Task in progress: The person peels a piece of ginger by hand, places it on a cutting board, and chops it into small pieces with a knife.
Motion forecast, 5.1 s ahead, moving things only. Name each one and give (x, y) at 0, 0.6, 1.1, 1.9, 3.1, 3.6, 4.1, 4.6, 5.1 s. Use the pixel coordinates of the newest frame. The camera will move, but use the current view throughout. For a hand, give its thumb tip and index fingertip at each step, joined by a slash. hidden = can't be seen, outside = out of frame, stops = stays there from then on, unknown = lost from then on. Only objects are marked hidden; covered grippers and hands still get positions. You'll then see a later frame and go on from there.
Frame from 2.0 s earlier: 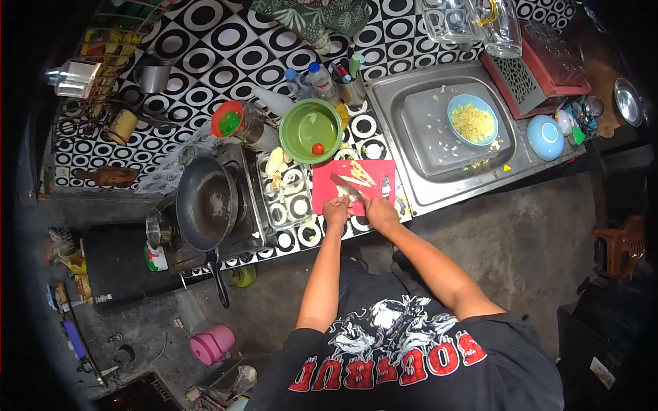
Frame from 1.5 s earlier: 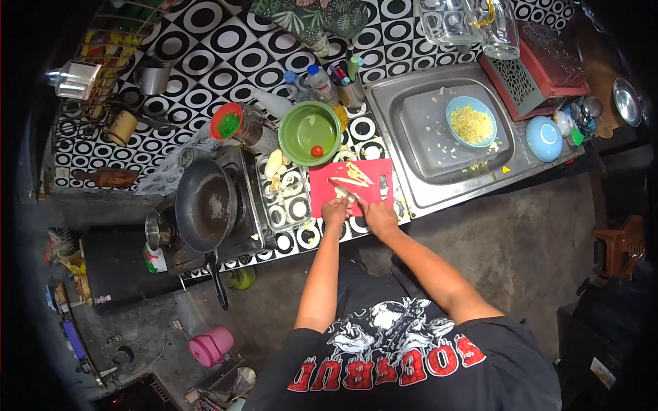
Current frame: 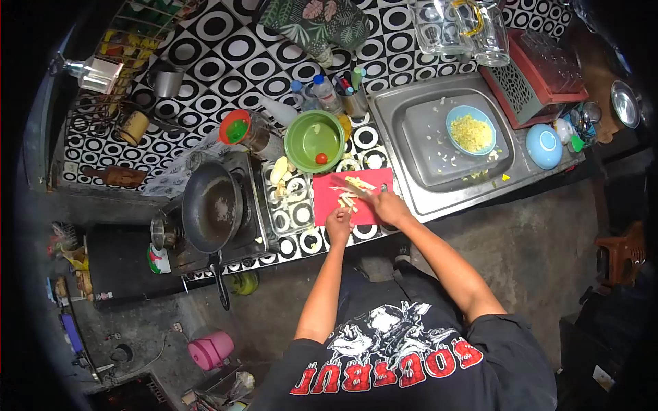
kitchen knife: (356, 189) (367, 196) (360, 206) (369, 196) (381, 198) (371, 206) (374, 206) (364, 212) (363, 205)
left hand: (350, 208)/(349, 210) (345, 210)/(346, 210) (348, 212)/(347, 212) (345, 209)/(344, 206) (356, 205)/(350, 192) (342, 211)/(340, 193) (345, 211)/(340, 190) (346, 212)/(343, 186) (351, 205)/(347, 194)
right hand: (367, 193)/(379, 206) (379, 200)/(388, 213) (368, 209)/(381, 219) (382, 200)/(390, 216) (395, 209)/(399, 223) (377, 223)/(380, 232) (377, 223)/(378, 234) (371, 224)/(374, 235) (369, 218)/(370, 231)

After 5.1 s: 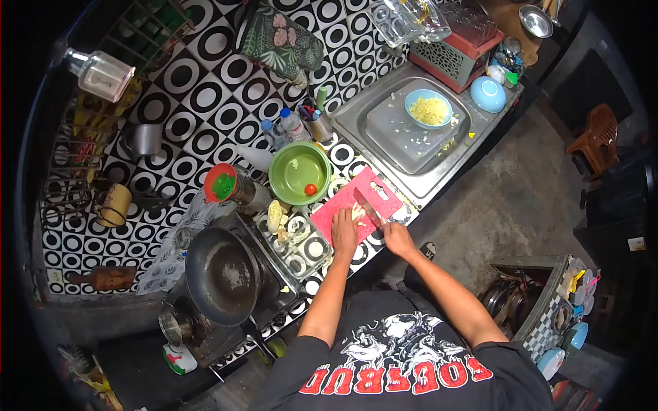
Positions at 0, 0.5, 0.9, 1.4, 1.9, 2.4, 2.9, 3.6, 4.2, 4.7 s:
kitchen knife: (370, 211) (365, 212) (364, 210) (360, 211) (358, 209) stops
right hand: (382, 219)/(387, 232) (377, 222)/(384, 238) (373, 219)/(382, 234) (370, 221)/(380, 234) (368, 220)/(378, 232) (371, 217)/(380, 232) (371, 215)/(379, 230) (371, 215)/(380, 231) (370, 214)/(377, 231) (366, 215)/(373, 231)

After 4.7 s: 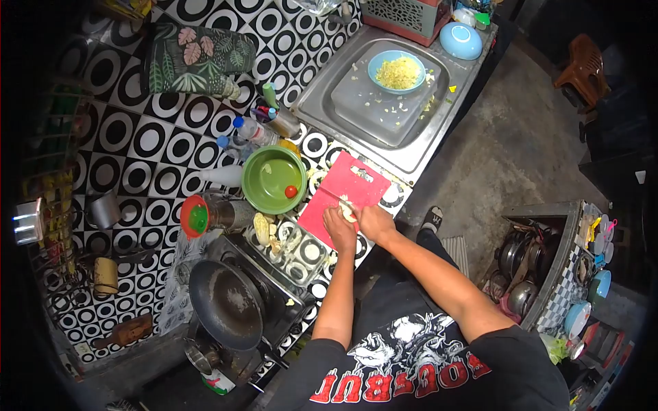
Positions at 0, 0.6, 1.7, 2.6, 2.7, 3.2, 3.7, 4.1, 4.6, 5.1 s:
kitchen knife: (341, 199) (340, 198) (338, 199) (379, 205) (377, 207) (363, 206) (349, 204) (346, 203) (345, 200) (352, 212)
left hand: (342, 213)/(339, 211) (341, 210)/(339, 210) (341, 210)/(339, 209) (347, 214)/(335, 206) (354, 221)/(332, 207) (339, 220)/(330, 209) (341, 215)/(333, 207) (337, 215)/(336, 210) (338, 216)/(336, 211) (345, 223)/(343, 218)
right hand: (353, 207)/(366, 222) (354, 204)/(367, 218) (349, 205)/(364, 219) (398, 210)/(407, 227) (395, 212)/(405, 226) (380, 209)/(390, 215) (361, 207)/(374, 216) (360, 211)/(375, 220) (364, 206)/(371, 204) (379, 225)/(365, 214)

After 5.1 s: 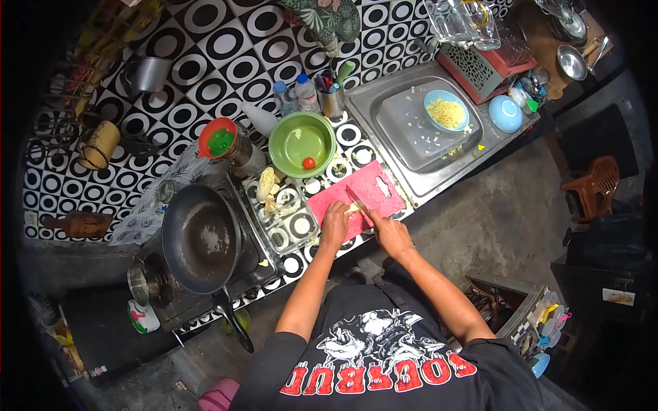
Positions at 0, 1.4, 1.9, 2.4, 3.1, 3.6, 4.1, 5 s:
right hand: (380, 226)/(372, 211) (380, 226)/(372, 209) (375, 222)/(381, 218) (369, 219)/(372, 240) (369, 210)/(373, 230) (366, 210)/(368, 232) (365, 211)/(370, 229) (370, 204)/(374, 232)

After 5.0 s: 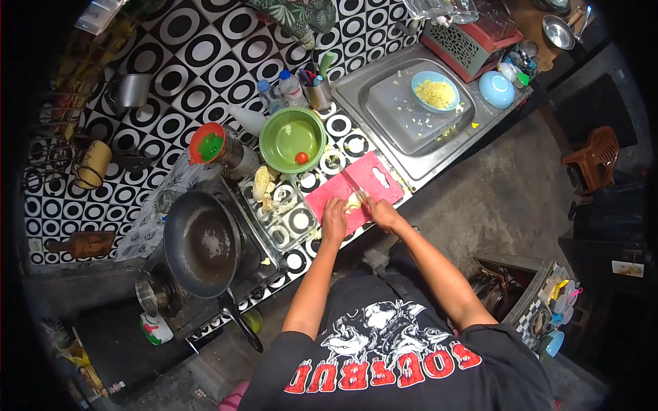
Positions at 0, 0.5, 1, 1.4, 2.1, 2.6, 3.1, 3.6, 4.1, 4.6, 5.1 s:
kitchen knife: (356, 189) (358, 188) (363, 190) (368, 200) (355, 214) (363, 207) (366, 214) (370, 208) (373, 209) (367, 215) (372, 209)
left hand: (344, 208)/(346, 201) (345, 207)/(346, 202) (346, 208)/(343, 200) (341, 216)/(339, 213) (337, 222)/(337, 218) stops
right hand: (366, 192)/(374, 220) (366, 198)/(370, 194) (379, 198)/(384, 216) (383, 212)/(386, 231) (372, 224)/(377, 234) (378, 222)/(380, 233) (381, 224)/(385, 235) stops

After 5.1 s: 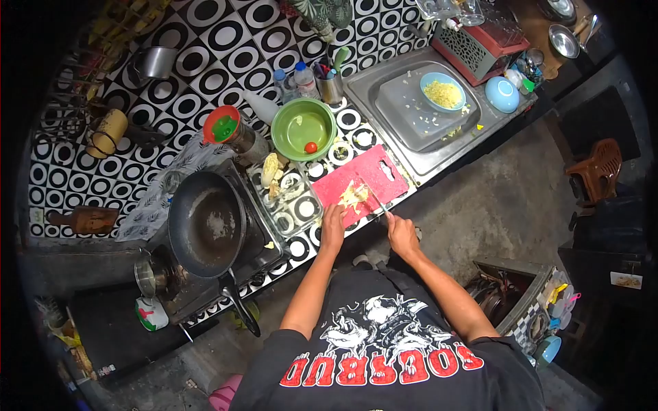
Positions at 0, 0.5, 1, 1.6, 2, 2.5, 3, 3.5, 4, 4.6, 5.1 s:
kitchen knife: (377, 199) (372, 201) (372, 204) (375, 202) (366, 211) (358, 210) (352, 217) (358, 216) (361, 214) (363, 211) (367, 211)
left hand: (343, 212)/(344, 208) (343, 213)/(343, 210) (343, 211)/(342, 207) (342, 213)/(342, 209) (344, 213)/(343, 210) (342, 223)/(339, 219) (337, 228)/(333, 222) (336, 230)/(333, 224) (336, 230)/(334, 224) (337, 225)/(335, 219) (338, 224)/(336, 218)
right hand: (389, 213)/(392, 225) (386, 217)/(390, 230) (387, 212)/(392, 226) (386, 216)/(391, 229) (382, 218)/(387, 231) (374, 224)/(382, 236) (366, 226)/(376, 240) (372, 226)/(378, 239) (374, 226)/(382, 239) (379, 224)/(386, 237) (381, 221)/(387, 235)

